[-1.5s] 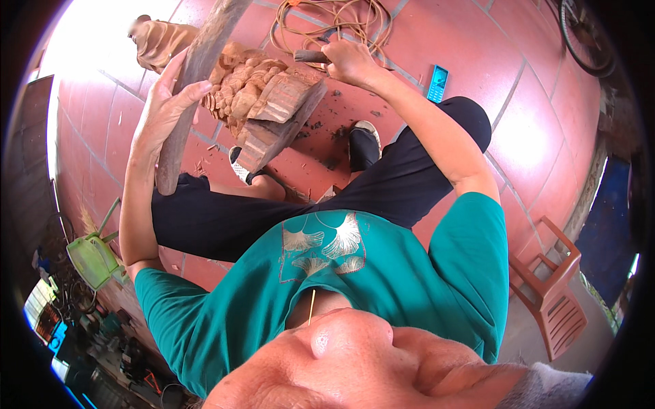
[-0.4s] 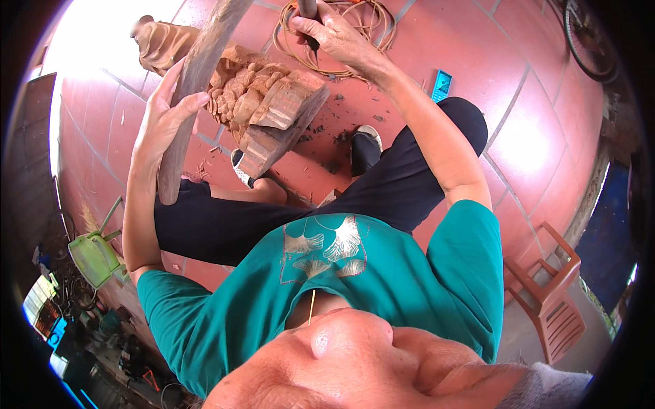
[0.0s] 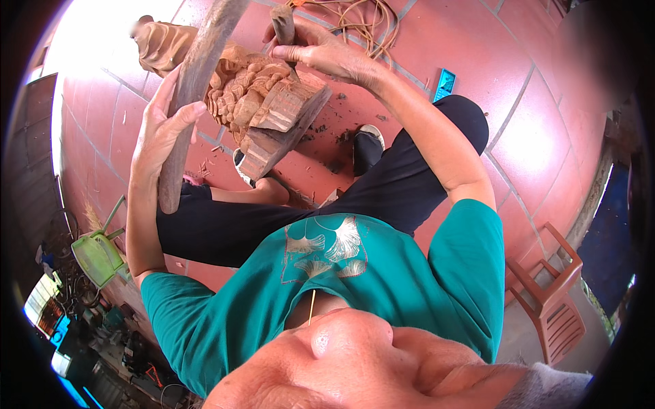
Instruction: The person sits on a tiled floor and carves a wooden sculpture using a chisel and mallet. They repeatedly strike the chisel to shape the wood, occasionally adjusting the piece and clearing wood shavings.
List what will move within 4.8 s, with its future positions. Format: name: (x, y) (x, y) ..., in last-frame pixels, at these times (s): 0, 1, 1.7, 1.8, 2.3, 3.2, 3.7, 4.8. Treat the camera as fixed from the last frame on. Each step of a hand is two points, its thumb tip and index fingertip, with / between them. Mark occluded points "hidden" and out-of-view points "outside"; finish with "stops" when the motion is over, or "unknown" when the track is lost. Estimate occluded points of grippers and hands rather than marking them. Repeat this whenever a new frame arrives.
long flat wooden mallet: (193, 86) (198, 82) (205, 86) (192, 88) (189, 90) (185, 93) (198, 93) (235, 100)
wood-handled chisel: (285, 33) (274, 48) (267, 57) (264, 60) (262, 62) (309, 26) (283, 53) hidden
left hand: (206, 100)/(192, 64) (214, 113)/(183, 56) (217, 120)/(189, 67) (213, 122)/(183, 70) (213, 124)/(184, 80) (199, 119)/(171, 77) (211, 123)/(179, 73) (252, 139)/(220, 93)
right hand: (269, 48)/(268, 43) (263, 71)/(268, 63) (263, 81)/(263, 66) (263, 83)/(263, 68) (260, 87)/(262, 72) (287, 40)/(287, 36) (277, 74)/(280, 64) (292, 65)/(285, 53)

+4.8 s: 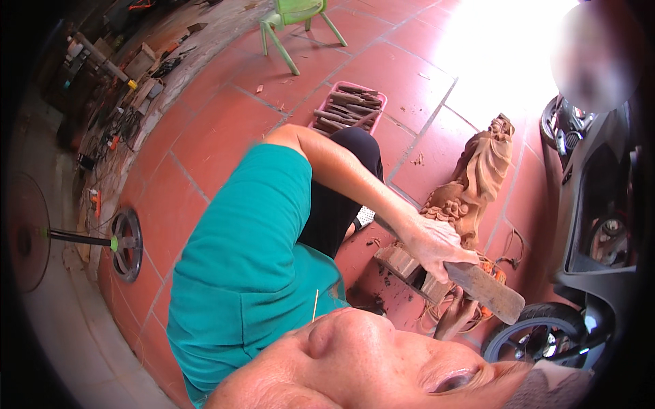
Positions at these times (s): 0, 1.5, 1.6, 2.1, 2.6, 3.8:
long flat wooden mallet: (466, 276) (465, 282) (456, 285) (454, 282) (445, 289) (455, 286)
left hand: (437, 281)/(471, 263) (430, 294)/(468, 267) (423, 293)/(460, 270) (426, 295)/(466, 269) (417, 298)/(455, 279) (422, 297)/(454, 270)
right hand: (460, 288)/(467, 281) (453, 292)/(456, 286) (451, 292)/(454, 287) (456, 297)/(462, 293) (456, 303)/(468, 298) (452, 292)/(461, 287)

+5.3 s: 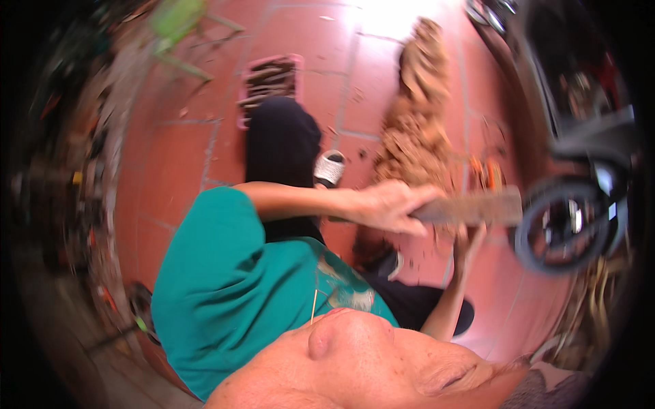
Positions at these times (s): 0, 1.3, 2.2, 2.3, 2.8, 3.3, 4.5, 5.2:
long flat wooden mallet: (445, 211) (447, 215) (444, 211) (452, 208) (426, 203) (409, 211) (411, 212) (396, 193)
wood-handled chisel: hidden hidden hidden hidden hidden (474, 206) (492, 211) (483, 218)
left hand: (419, 233)/(440, 195) (423, 239)/(443, 204) (421, 233)/(440, 201) (426, 236)/(442, 201) (420, 226)/(428, 198) (406, 232)/(402, 217) (406, 234)/(407, 217) (393, 208)/(389, 203)
right hand: (459, 218)/(468, 211) (475, 223)/(485, 213) (462, 213)/(466, 204) (463, 214)/(467, 204) (478, 207)/(483, 202) (470, 201)/(473, 199) (476, 208)/(482, 203) (475, 212)/(478, 212)

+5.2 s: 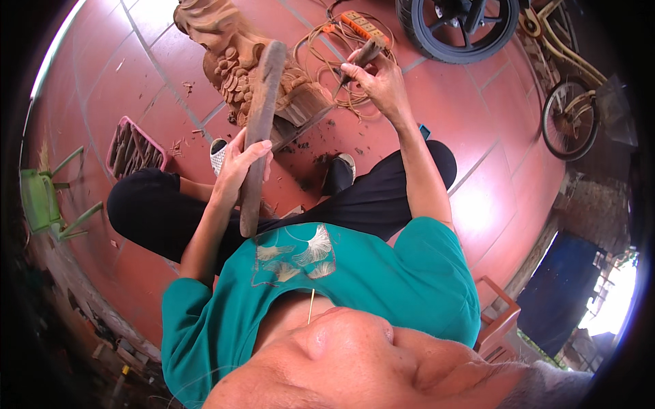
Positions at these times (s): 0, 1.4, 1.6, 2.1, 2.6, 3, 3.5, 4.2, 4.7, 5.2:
long flat wooden mallet: (259, 128) (280, 98) (271, 84) (262, 83) (274, 81) (261, 61) (271, 57) stops
wood-handled chisel: (359, 62) (327, 64) (322, 63) (335, 54) (323, 62) (323, 61) (323, 62) (329, 60) stops
left hand: (268, 142)/(266, 140) (280, 143)/(271, 113) (278, 139)/(264, 110) (272, 127)/(258, 100) (278, 133)/(260, 94) (265, 105)/(250, 63) (273, 93)/(261, 45) (267, 98)/(258, 52) (265, 94)/(257, 49) (269, 96)/(260, 47)
right hand: (345, 66)/(351, 63) (314, 80)/(328, 67) (311, 80)/(326, 66) (322, 68)/(329, 58) (313, 79)/(323, 65) (313, 80)/(324, 67) (313, 80)/(324, 68) (315, 78)/(329, 65) stops

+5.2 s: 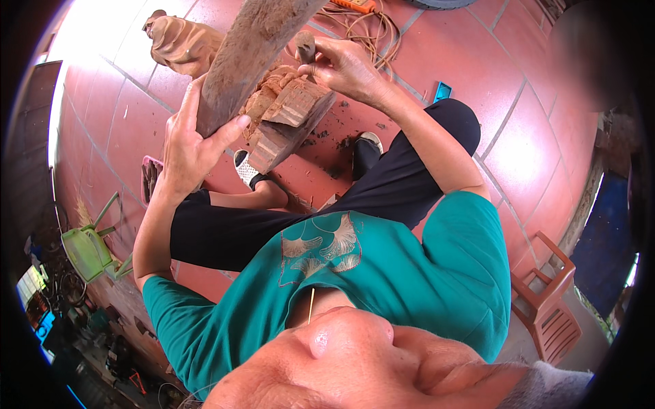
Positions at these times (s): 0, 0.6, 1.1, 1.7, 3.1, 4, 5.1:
long flat wooden mallet: (233, 78) (238, 76) (257, 85) (230, 79) (248, 79) (256, 84) (233, 77)
wood-handled chisel: (306, 51) (299, 56) (305, 67) (315, 37) (301, 59) (311, 59) (311, 46)
left hand: (245, 117)/(221, 72) (251, 114)/(226, 76) (249, 122)/(227, 85) (240, 120)/(217, 80) (248, 118)/(225, 79) (250, 122)/(230, 87) (246, 114)/(223, 74)
right hand: (297, 74)/(310, 57) (296, 77)/(304, 59) (295, 82)/(299, 68) (301, 59)/(306, 45) (296, 77)/(303, 57) (296, 73)/(310, 57) (301, 66)/(311, 53)

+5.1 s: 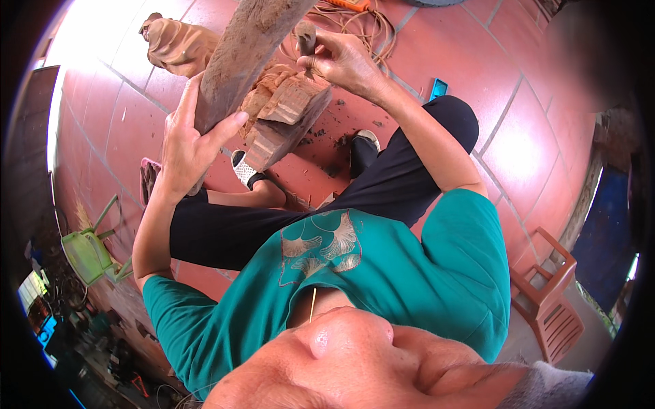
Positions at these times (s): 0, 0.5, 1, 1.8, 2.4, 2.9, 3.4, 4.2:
long flat wooden mallet: (228, 76) (230, 75) (232, 75) (232, 71) (232, 75) (258, 75) (232, 75) (231, 71)
wood-handled chisel: (306, 44) (308, 43) (306, 49) (301, 52) (305, 49) (308, 58) (306, 47) (305, 48)

